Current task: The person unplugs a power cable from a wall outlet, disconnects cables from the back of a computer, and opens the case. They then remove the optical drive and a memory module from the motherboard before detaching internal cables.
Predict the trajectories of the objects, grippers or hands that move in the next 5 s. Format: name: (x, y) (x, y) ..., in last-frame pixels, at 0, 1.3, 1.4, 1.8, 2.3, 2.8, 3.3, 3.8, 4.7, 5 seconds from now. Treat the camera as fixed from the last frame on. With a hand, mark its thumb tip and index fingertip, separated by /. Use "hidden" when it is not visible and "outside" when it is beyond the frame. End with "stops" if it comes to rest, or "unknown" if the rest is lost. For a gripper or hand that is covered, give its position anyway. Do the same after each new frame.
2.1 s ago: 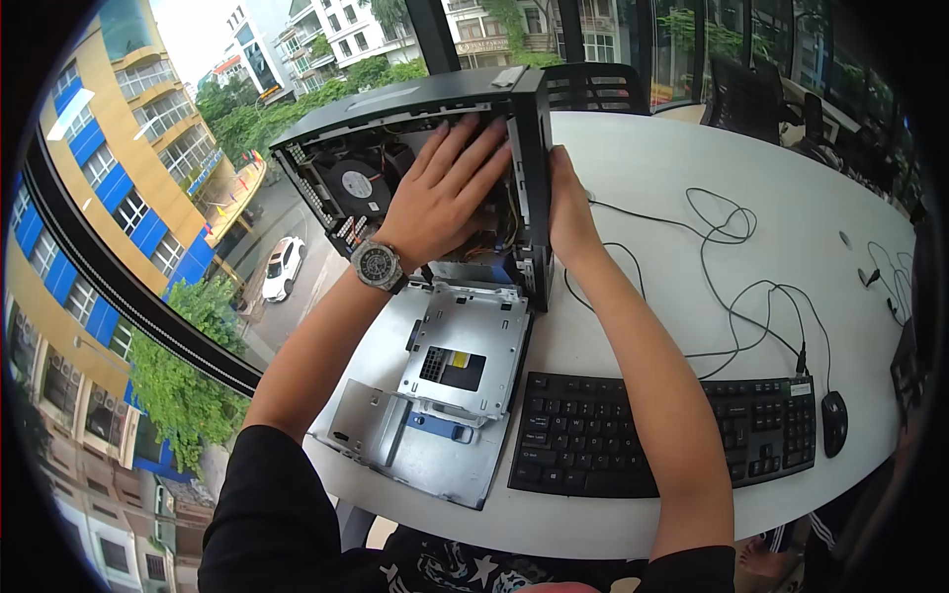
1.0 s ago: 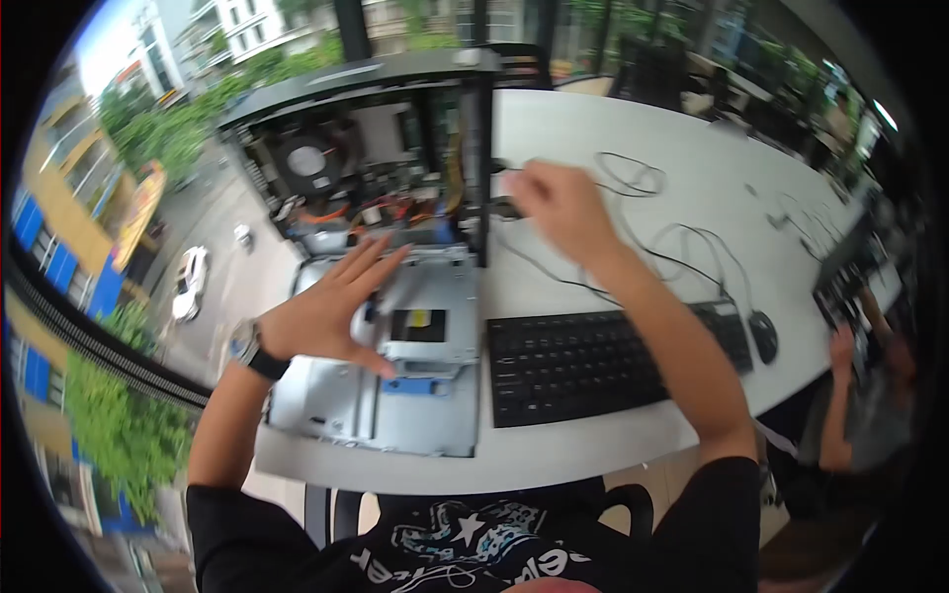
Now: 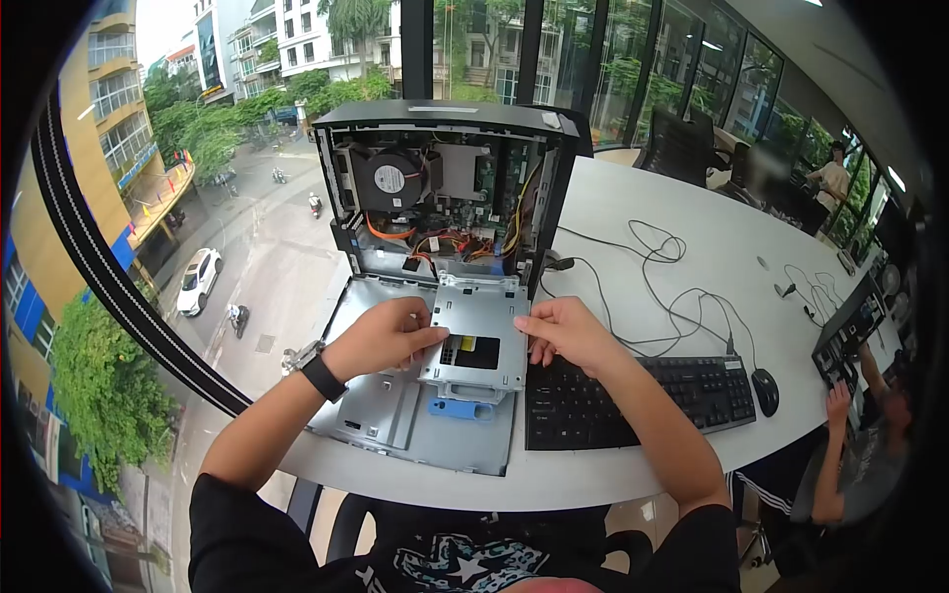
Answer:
silver metal drive cage: (477, 338) (490, 202) (491, 202) (494, 199) (495, 194) stops
left hand: (447, 333)/(426, 338) (460, 200)/(435, 201) (460, 198)/(437, 199) (460, 192)/(443, 194) (463, 186)/(441, 189) stops
right hand: (514, 320)/(519, 338) (532, 202)/(542, 211) (534, 202)/(543, 212) (539, 200)/(566, 208) (534, 177)/(556, 162) (530, 185)/(555, 164) (545, 225)/(578, 212) (512, 232)/(567, 176) (521, 233)/(546, 217) (516, 235)/(546, 210)

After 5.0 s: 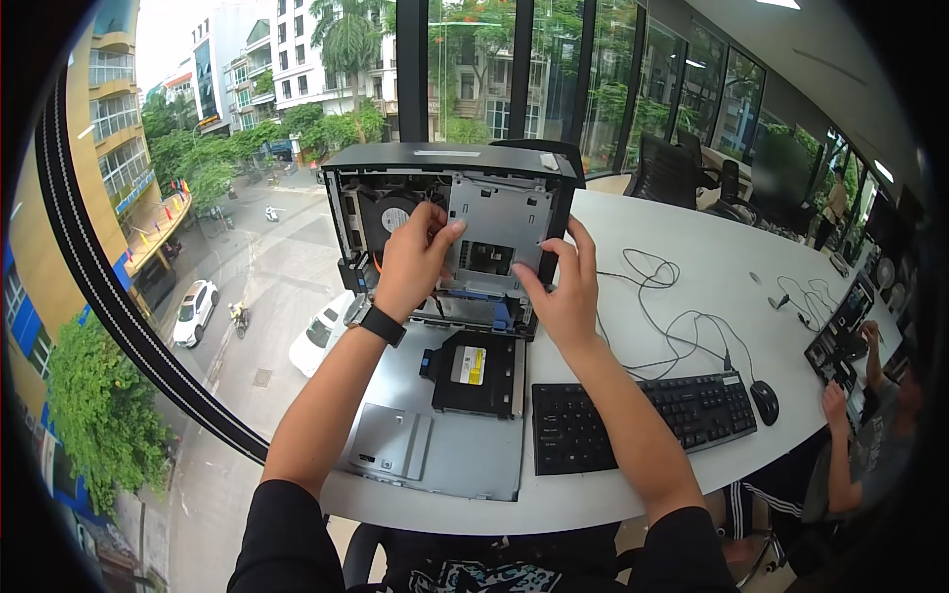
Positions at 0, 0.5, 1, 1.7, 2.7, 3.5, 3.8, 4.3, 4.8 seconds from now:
left hand: (462, 225)/(447, 229) (457, 228)/(445, 231) (462, 227)/(450, 230) (465, 228)/(443, 221) (470, 190)/(474, 148) (472, 189)/(473, 149) (486, 196)/(489, 150) (502, 194)/(499, 183) (502, 189)/(502, 178)
right hand: (519, 272)/(547, 248) (517, 299)/(516, 275) (522, 298)/(519, 294) (520, 299)/(520, 294) (515, 298)/(515, 297) (518, 295)/(519, 295) (518, 297)/(519, 296) (519, 298)/(524, 302) (524, 293)/(529, 297)

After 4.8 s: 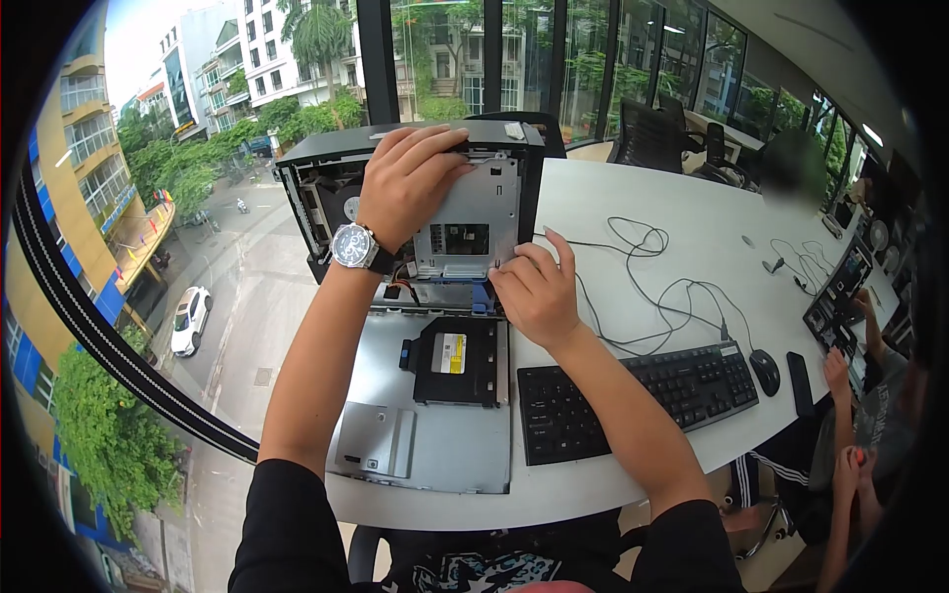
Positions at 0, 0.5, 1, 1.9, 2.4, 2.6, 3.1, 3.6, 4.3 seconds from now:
silver metal drive cage: (470, 213) (468, 213) (467, 213) (465, 213) (466, 215) (467, 212) (469, 206) (469, 204) (472, 162)
left hand: (463, 165)/(460, 153) (451, 162)/(453, 127) (424, 157)/(439, 118) (448, 211)/(459, 131) (451, 215)/(454, 133) (451, 210)/(456, 133) (453, 207)/(460, 133) (453, 209)/(460, 131) (454, 421)/(476, 318)
right hand: (498, 275)/(504, 278) (501, 283)/(504, 278) (506, 282)/(509, 278) (497, 271)/(500, 270) (495, 268)/(501, 272) (496, 263)/(502, 267) (493, 237)/(536, 174) (487, 222)/(516, 176) (497, 267)/(517, 210)

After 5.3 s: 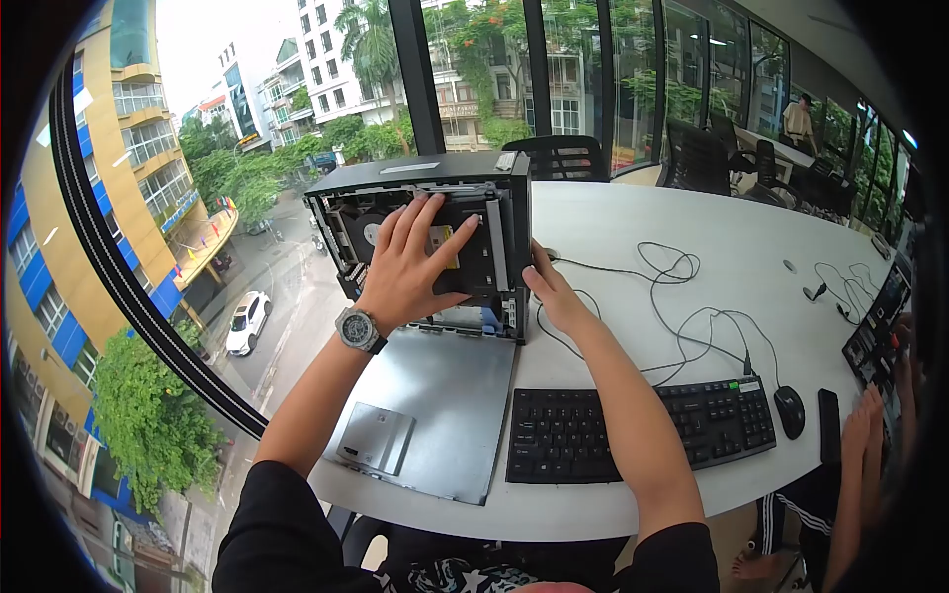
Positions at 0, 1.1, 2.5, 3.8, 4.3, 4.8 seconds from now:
black optical drive with yellow label: (449, 248) (459, 243) (466, 238) (474, 226) stops
orange SATA cable: hidden hidden hidden (326, 290) (353, 277) (355, 277)
left hand: (457, 294)/(474, 221) (461, 285)/(481, 216) (465, 252)/(423, 258) (332, 256)/(351, 226) (342, 262)/(357, 225) (340, 262)/(356, 227)
right hand: (521, 267)/(526, 236) (517, 271)/(525, 239) (523, 261)/(526, 236) (375, 279)/(359, 269) (390, 270)/(373, 260) (387, 269)/(378, 259)

